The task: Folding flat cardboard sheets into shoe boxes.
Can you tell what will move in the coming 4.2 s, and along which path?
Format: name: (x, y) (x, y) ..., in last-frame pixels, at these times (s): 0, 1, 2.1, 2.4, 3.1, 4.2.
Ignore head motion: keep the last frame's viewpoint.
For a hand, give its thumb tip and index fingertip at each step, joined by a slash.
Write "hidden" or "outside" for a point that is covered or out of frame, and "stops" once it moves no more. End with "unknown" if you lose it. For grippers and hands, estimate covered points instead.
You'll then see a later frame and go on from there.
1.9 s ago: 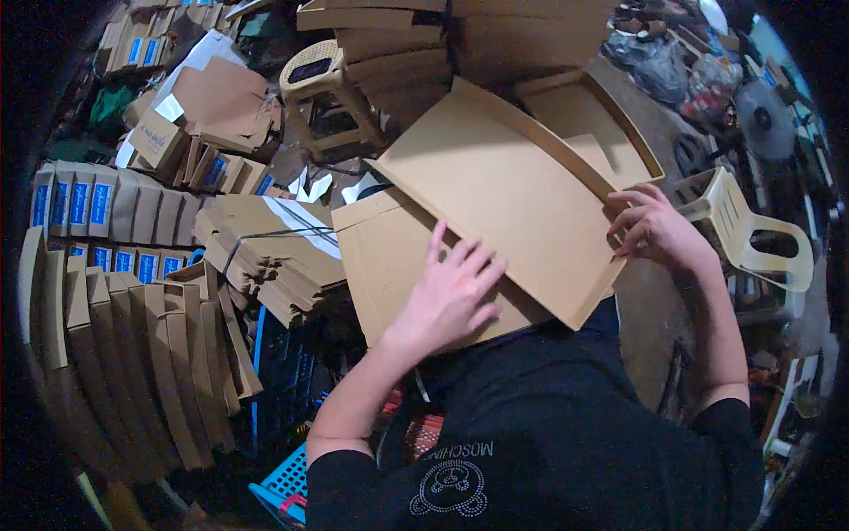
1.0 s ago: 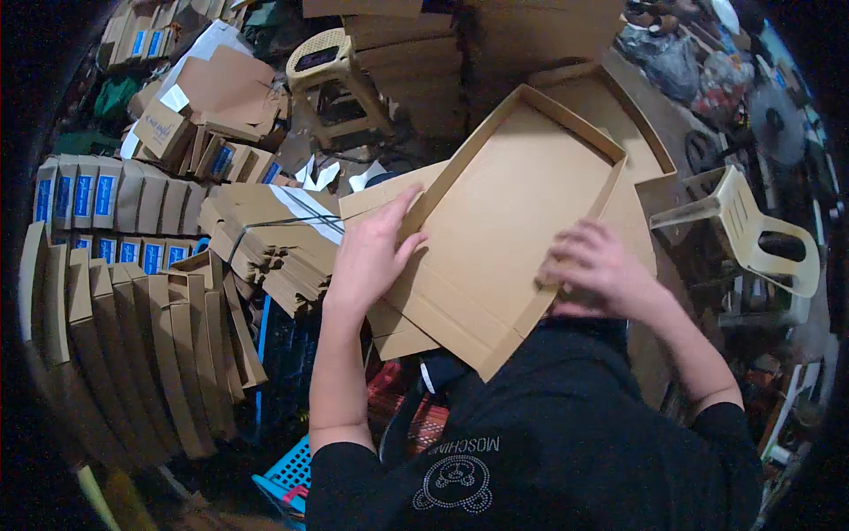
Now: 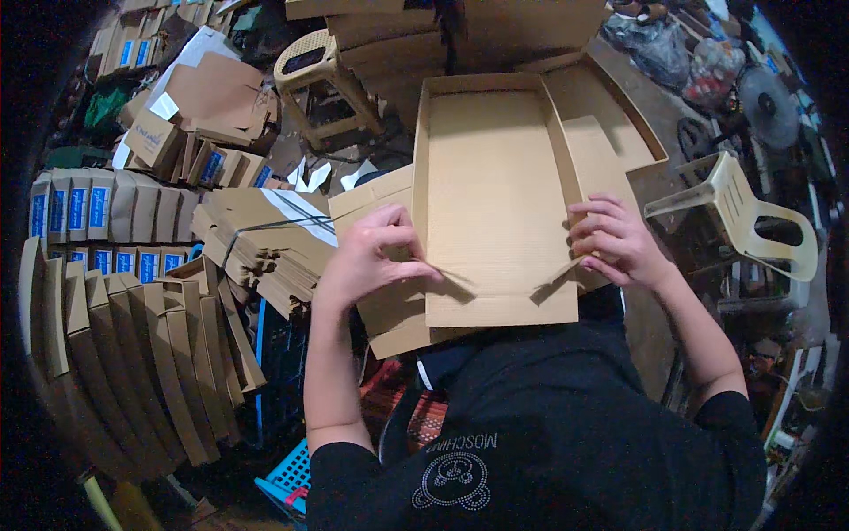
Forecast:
brown cardboard box tray: (494, 192) (499, 168) (499, 160) (492, 169) (490, 166) (485, 166)
left hand: (425, 282)/(425, 251) (461, 251)/(479, 236) (471, 275)/(492, 241) (492, 278)/(495, 262) (506, 277)/(503, 260) (506, 279)/(499, 264)
right hand: (581, 262)/(580, 244) (570, 265)/(553, 232) (586, 255)/(561, 228) (568, 258)/(572, 246) (557, 268)/(547, 243) (540, 267)/(527, 243)

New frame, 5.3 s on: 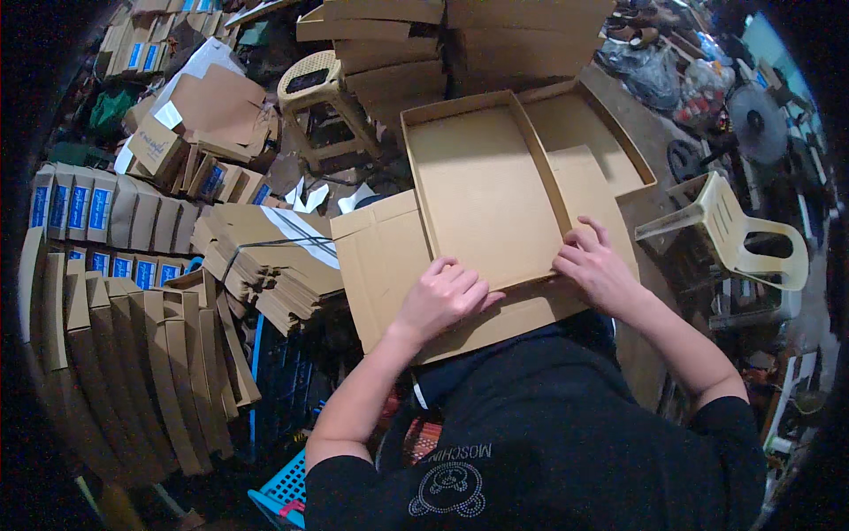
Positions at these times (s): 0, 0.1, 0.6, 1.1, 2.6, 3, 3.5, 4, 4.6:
brown cardboard box tray: (484, 192) (487, 193) (492, 190) (485, 190) (659, 120) (622, 137) (615, 132) (608, 134) (589, 128)
creased cardboard box blank: (385, 252) (385, 252) (385, 252) (385, 252) (385, 252) (385, 252) (385, 252) (518, 236) (536, 237)
left hand: (498, 296)/(472, 291) (498, 298)/(469, 294) (488, 298)/(464, 290) (496, 304)/(465, 293) (435, 251)/(404, 203) (434, 254)/(402, 206) (426, 241)/(394, 209) (475, 193)/(442, 202) (449, 211)/(409, 216)
right hand: (559, 274)/(560, 265) (559, 276)/(561, 269) (566, 278)/(557, 269) (563, 277)/(555, 265) (742, 166)/(730, 150) (691, 143)/(679, 141) (684, 151)/(674, 146) (671, 166)/(668, 163) (643, 173)/(641, 169)

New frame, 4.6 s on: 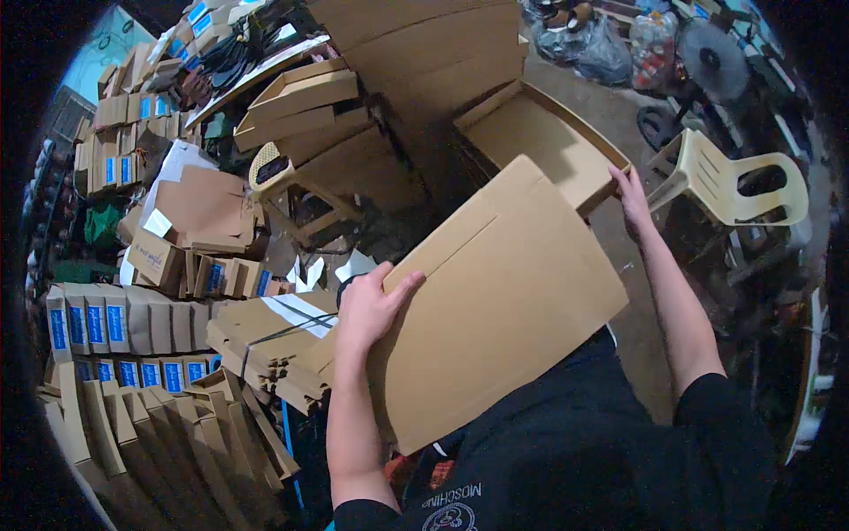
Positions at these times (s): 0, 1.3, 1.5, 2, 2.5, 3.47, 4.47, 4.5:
brown cardboard box tray: (541, 143) (533, 145) (513, 153) stops
creased cardboard box blank: (480, 303) (481, 307) (480, 309) (470, 315) (457, 318) (398, 236) (431, 202) (428, 203)
left hand: (423, 272)/(392, 282) (425, 272)/(395, 273) (430, 270)/(404, 273) (441, 269)/(418, 251) (438, 267)/(412, 246) (273, 263)/(284, 261) (458, 344)/(403, 261) (463, 347)/(414, 267)
right hand: (614, 164)/(613, 159) (594, 172)/(616, 152) (603, 163)/(621, 140) (549, 212)/(546, 177) (524, 217)/(515, 166) (620, 110)/(633, 38) (492, 274)/(499, 237) (486, 282)/(493, 245)

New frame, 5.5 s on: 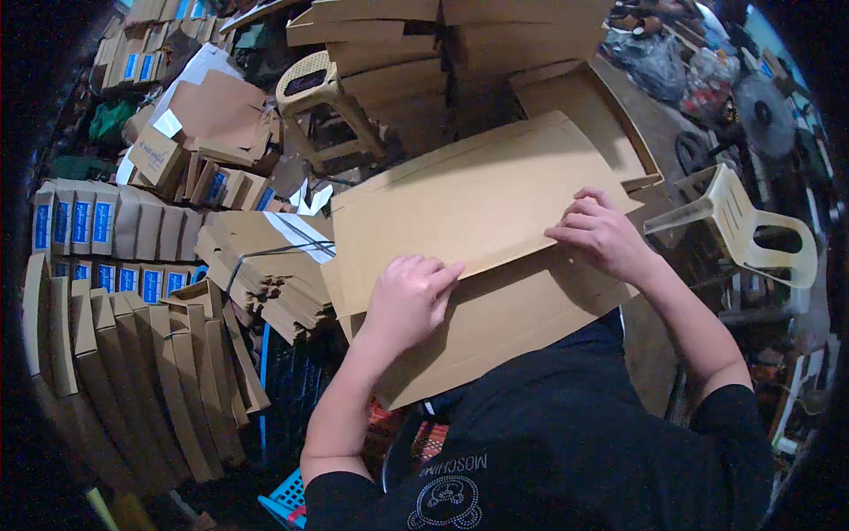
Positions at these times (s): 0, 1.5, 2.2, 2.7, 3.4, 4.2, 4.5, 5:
creased cardboard box blank: (475, 212) (483, 248) (484, 252) (479, 238) (483, 256) (489, 267) (488, 259) (485, 247)
left hand: (445, 286)/(459, 268) (415, 202)/(404, 177) (423, 210)/(405, 207) (396, 199)/(388, 193) (358, 222)/(386, 207) (411, 301)/(393, 278) (406, 336)/(397, 310) (374, 263)/(368, 247)
right hand: (566, 241)/(552, 227) (531, 309)/(501, 296) (517, 319)/(494, 315) (530, 297)/(508, 293) (591, 272)/(584, 232) (630, 201)/(619, 186) (615, 192)/(609, 176) (603, 197)/(610, 169)

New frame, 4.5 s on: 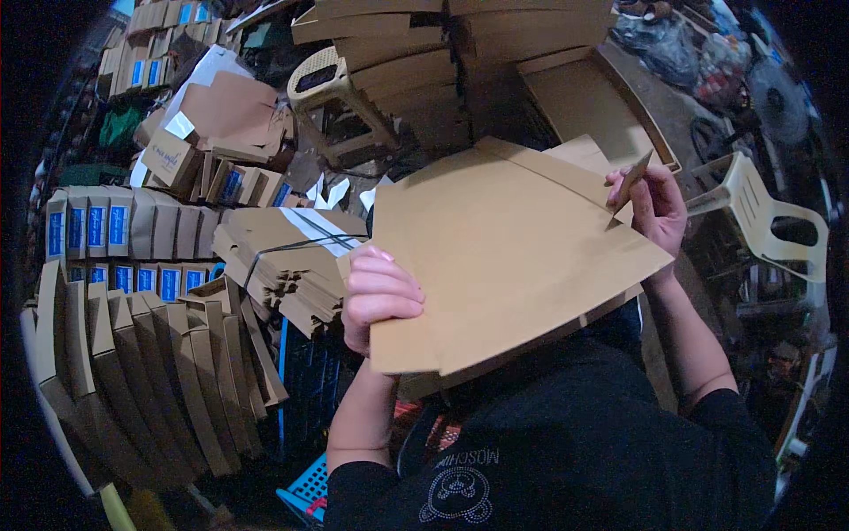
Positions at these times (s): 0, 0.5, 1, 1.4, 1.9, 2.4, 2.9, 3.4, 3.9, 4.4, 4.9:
creased cardboard box blank: (501, 252) (498, 240) (494, 214) (488, 183) (487, 186) (488, 181) (483, 178) (477, 183) (483, 182) stops
left hand: (418, 330)/(410, 304) (386, 258)/(381, 242) (462, 272)/(472, 256) (471, 283)/(491, 270) (465, 270)/(479, 257) (493, 335)/(491, 261) (486, 293)/(492, 276) (498, 278)/(494, 267) (503, 290)/(498, 280) (511, 299)/(500, 294) (510, 295)/(481, 292)
right hand: (629, 181)/(623, 165) (618, 187)/(624, 158) (577, 230)/(571, 210) (574, 266)/(548, 248) (571, 309)/(554, 240) (571, 298)/(552, 232) (566, 265)/(559, 252) (552, 262)/(553, 247) (567, 281)/(549, 254) (572, 276)/(560, 265) (572, 274)/(583, 258)

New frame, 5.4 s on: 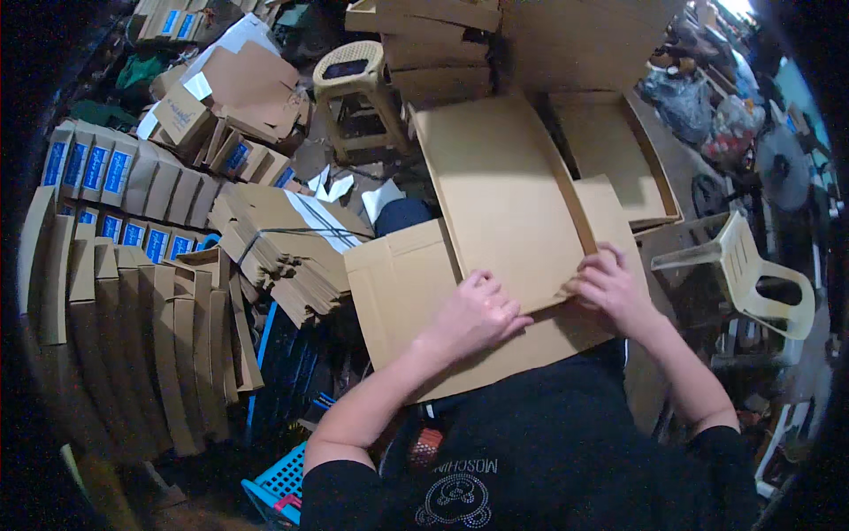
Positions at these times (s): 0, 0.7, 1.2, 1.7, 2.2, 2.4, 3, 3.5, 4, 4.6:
creased cardboard box blank: (504, 206) (507, 239) (521, 235) (501, 239) (513, 244) (516, 242) (514, 239) (509, 232) (517, 233) (518, 235)
left hand: (526, 323)/(498, 311) (491, 320)/(492, 311) (424, 240)/(413, 194) (421, 248)/(429, 234) (425, 299)/(441, 279) (437, 305)/(448, 285) (435, 285)/(432, 271) (440, 292)/(442, 278) (469, 268)/(468, 254) (459, 254)/(462, 242)
right hand: (584, 300)/(571, 287) (570, 312)/(565, 295) (597, 278)/(585, 264) (569, 345)/(565, 299) (594, 334)/(584, 287) (592, 332)/(580, 301) (580, 348)/(582, 320) (559, 320)/(562, 303) (584, 275)/(582, 258) (588, 302)/(571, 244)

